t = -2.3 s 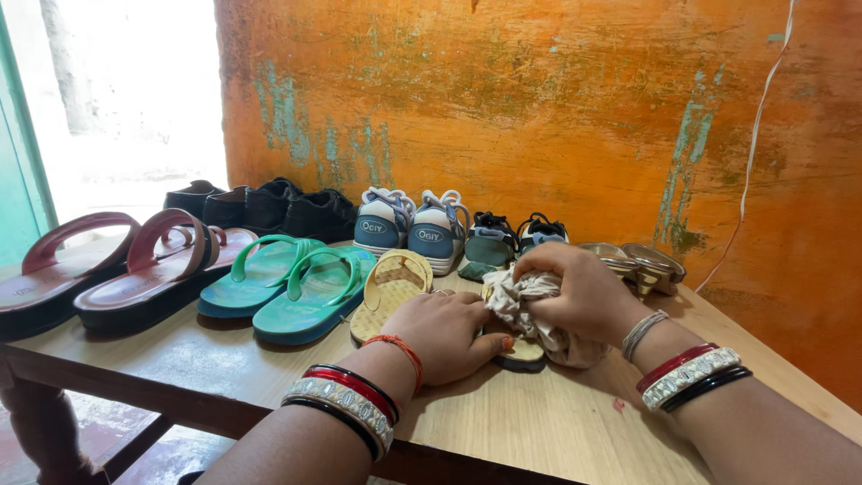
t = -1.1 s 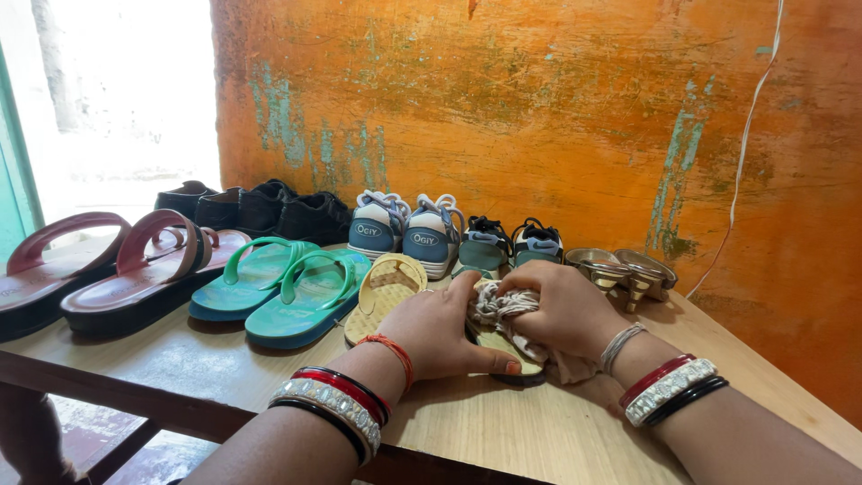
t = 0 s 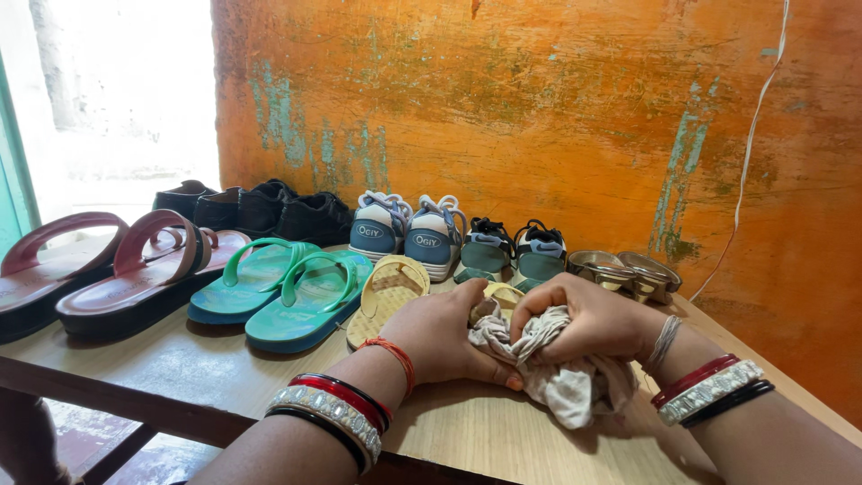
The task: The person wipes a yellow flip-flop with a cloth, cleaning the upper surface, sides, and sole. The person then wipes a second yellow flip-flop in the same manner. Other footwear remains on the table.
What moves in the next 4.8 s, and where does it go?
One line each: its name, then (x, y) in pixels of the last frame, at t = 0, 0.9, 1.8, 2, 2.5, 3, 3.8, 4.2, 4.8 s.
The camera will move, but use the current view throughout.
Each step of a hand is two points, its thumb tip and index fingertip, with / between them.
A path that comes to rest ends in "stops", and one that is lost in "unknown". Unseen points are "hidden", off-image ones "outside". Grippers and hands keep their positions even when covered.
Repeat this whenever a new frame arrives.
yellow flip-flop: (504, 304) (517, 355) (495, 368) (494, 369) (495, 370) (493, 370) (498, 374) (495, 365) (491, 354)
crumpled off-white cloth: (552, 357) (526, 318) (561, 334) (557, 326) (575, 330) (579, 330) (534, 324) (516, 318) (505, 306)
left hand: (513, 391)/(481, 287) (505, 351)/(490, 301) (470, 331)/(483, 295) (474, 335)/(483, 314) (476, 330)/(484, 313) (476, 331)/(484, 314) (494, 335)/(487, 299) (488, 329)/(475, 303) (481, 322)/(464, 305)
right hand: (540, 360)/(519, 347) (520, 335)/(503, 290) (544, 309)/(525, 287) (541, 304)/(523, 278) (567, 304)/(552, 282) (563, 302)/(550, 283) (513, 333)/(503, 276) (507, 316)/(496, 279) (502, 305)/(489, 273)

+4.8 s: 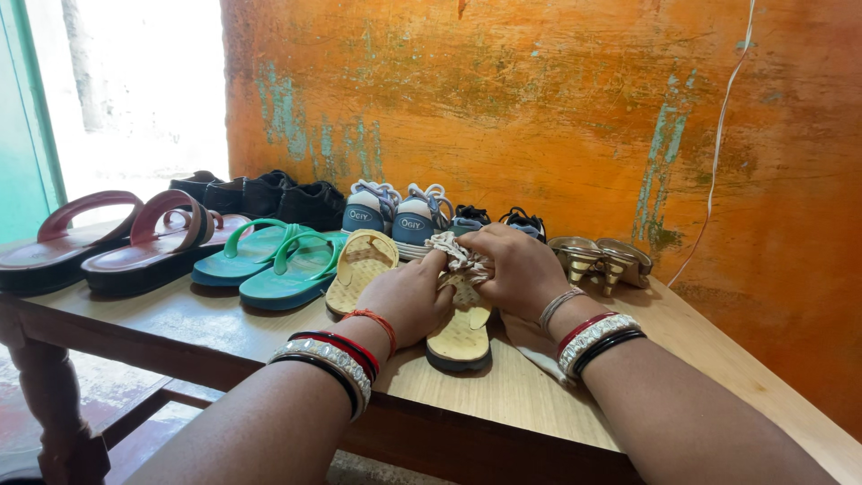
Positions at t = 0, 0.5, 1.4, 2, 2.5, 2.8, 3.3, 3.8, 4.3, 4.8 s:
yellow flip-flop: (461, 318) (462, 320) (440, 312) (443, 317) (455, 324) (454, 334) (461, 339) (467, 329) (465, 325) (468, 321)
crumpled off-white cloth: (474, 273) (477, 273) (467, 276) (467, 278) (468, 273) (480, 286) (487, 291) (504, 296) (529, 321) (535, 315)
left hand: (452, 288)/(439, 274) (449, 285)/(437, 277) (431, 285)/(430, 270) (431, 287)/(431, 278) (435, 296)/(425, 289) (441, 320)/(435, 280) (437, 301)/(432, 294) (437, 307)/(435, 292) (451, 295)/(471, 273) (444, 299)/(469, 282)
right hand: (471, 272)/(460, 243) (470, 272)/(465, 244) (459, 286)/(460, 248) (456, 287)/(457, 252) (457, 282)/(458, 248) (470, 283)/(468, 252) (477, 277)/(466, 249) (497, 280)/(481, 269) (515, 306)/(502, 294) (507, 296)/(502, 289)

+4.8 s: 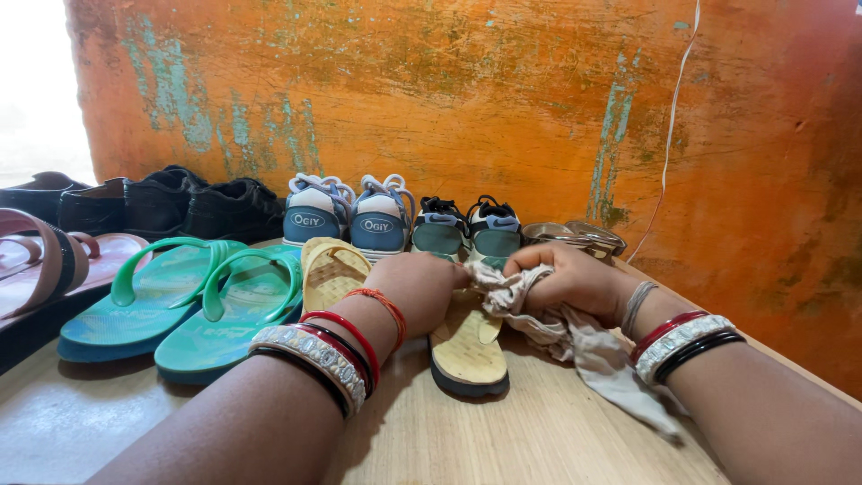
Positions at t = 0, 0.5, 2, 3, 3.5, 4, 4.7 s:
yellow flip-flop: (467, 334) (458, 333) (453, 327) (459, 324) (461, 326) (469, 323) (480, 307)
crumpled off-white cloth: (550, 321) (539, 322) (521, 310) (519, 301) (512, 310) (497, 297) (526, 272)
left hand: (438, 313)/(460, 289) (428, 312)/(463, 279) (425, 302)/(432, 287) (433, 306)/(467, 276) (435, 299)/(459, 277) (453, 293)/(451, 258) (455, 252)/(434, 242)
right hand: (517, 304)/(506, 296) (520, 310)/(507, 301) (503, 284)/(486, 273) (504, 279)/(492, 268) (489, 285)/(486, 275) (492, 292)/(480, 275) (501, 258)/(492, 221)

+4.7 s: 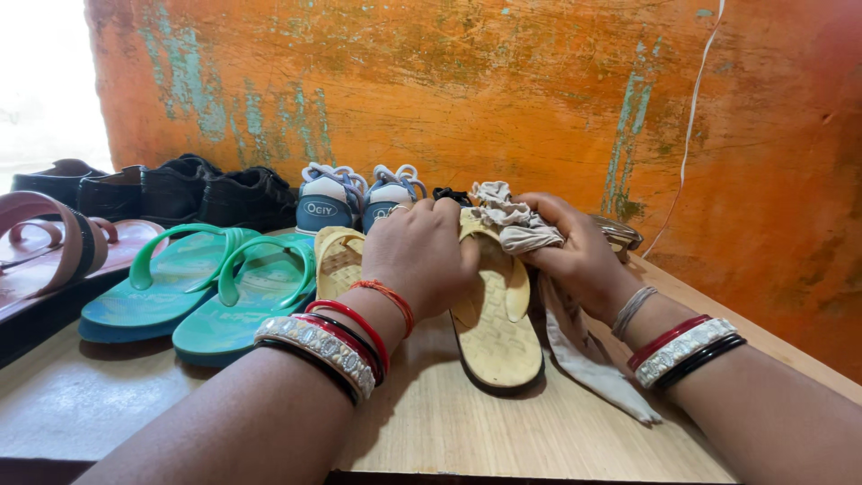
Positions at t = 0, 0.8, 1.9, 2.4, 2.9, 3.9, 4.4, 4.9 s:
yellow flip-flop: (493, 296) (492, 238) (455, 254) (470, 243) (467, 250) (462, 253) (458, 249) (465, 245)
crumpled off-white cloth: (541, 263) (538, 256) (494, 267) (478, 291) (489, 288) (499, 294) (494, 290) (488, 292)
left hand: (470, 240)/(448, 230) (519, 245)/(500, 220) (455, 208)/(488, 248) (452, 211)/(481, 235) (456, 216)/(488, 245) (454, 218)/(479, 250) (452, 214)/(475, 239) (455, 217)/(481, 249)
right hand: (516, 248)/(507, 210) (536, 221)/(556, 191) (498, 257)/(489, 213) (479, 290)/(470, 249) (489, 278)/(480, 237) (498, 281)/(490, 244) (491, 280)/(481, 245) (497, 288)/(479, 256)

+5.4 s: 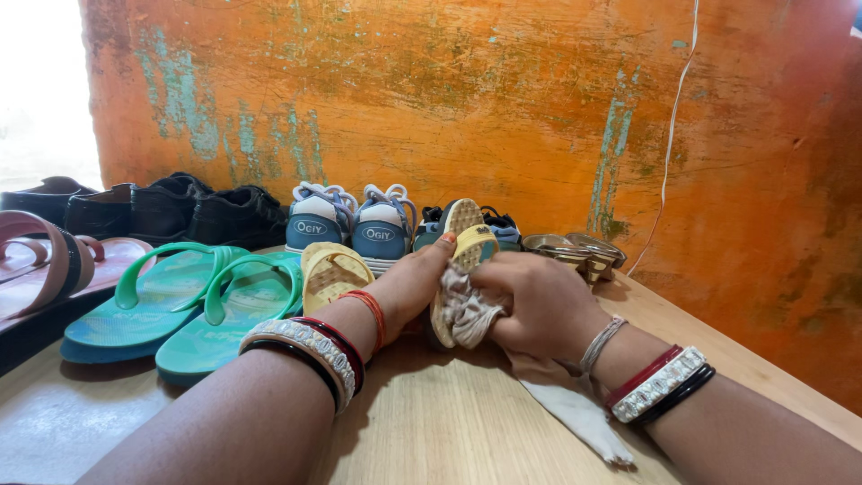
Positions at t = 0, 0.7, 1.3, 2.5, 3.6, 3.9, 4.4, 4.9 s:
yellow flip-flop: (458, 264) (459, 262) (473, 255) (478, 267) (464, 303) (476, 295) (486, 288) (480, 291)
crumpled off-white cloth: (480, 318) (480, 310) (470, 321) (543, 261) (503, 285) (519, 268) (523, 276) (525, 276)
left hand: (447, 234)/(468, 259) (450, 236)/(475, 262) (462, 237)/(486, 268) (483, 288)/(479, 278) (489, 280)/(504, 282) (484, 286)/(486, 281) (495, 290)/(486, 269) (492, 278)/(500, 283)
right hand: (483, 315)/(474, 287) (475, 314)/(473, 277) (472, 332)/(461, 293) (559, 221)/(566, 213) (517, 266)/(507, 232) (536, 244)/(527, 210) stops

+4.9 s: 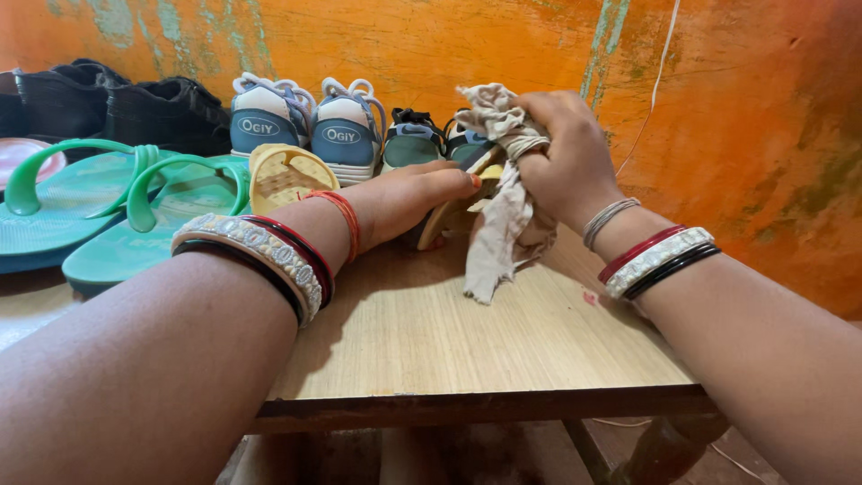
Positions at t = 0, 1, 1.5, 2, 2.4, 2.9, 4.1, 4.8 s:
yellow flip-flop: (458, 199) (441, 210) (445, 211) (440, 211) (461, 198) (463, 201) (458, 203) (450, 203)
crumpled off-white cloth: (508, 182) (468, 180) (475, 181) (472, 184) (519, 184) (522, 187) (515, 186) (497, 175)
left hand: (472, 182)/(480, 192) (475, 174)/(490, 188) (477, 176)/(491, 190) (476, 174)/(482, 202) (472, 181)/(470, 172) (476, 185)/(480, 206) (465, 183)/(474, 198) (469, 178)/(478, 188)
right hand: (524, 137)/(513, 102) (488, 165)/(470, 137) (495, 170)/(471, 144) (482, 166)/(466, 147) (541, 144)/(520, 112) (537, 139)/(524, 108) (531, 145)/(512, 112) (515, 144)/(496, 117)

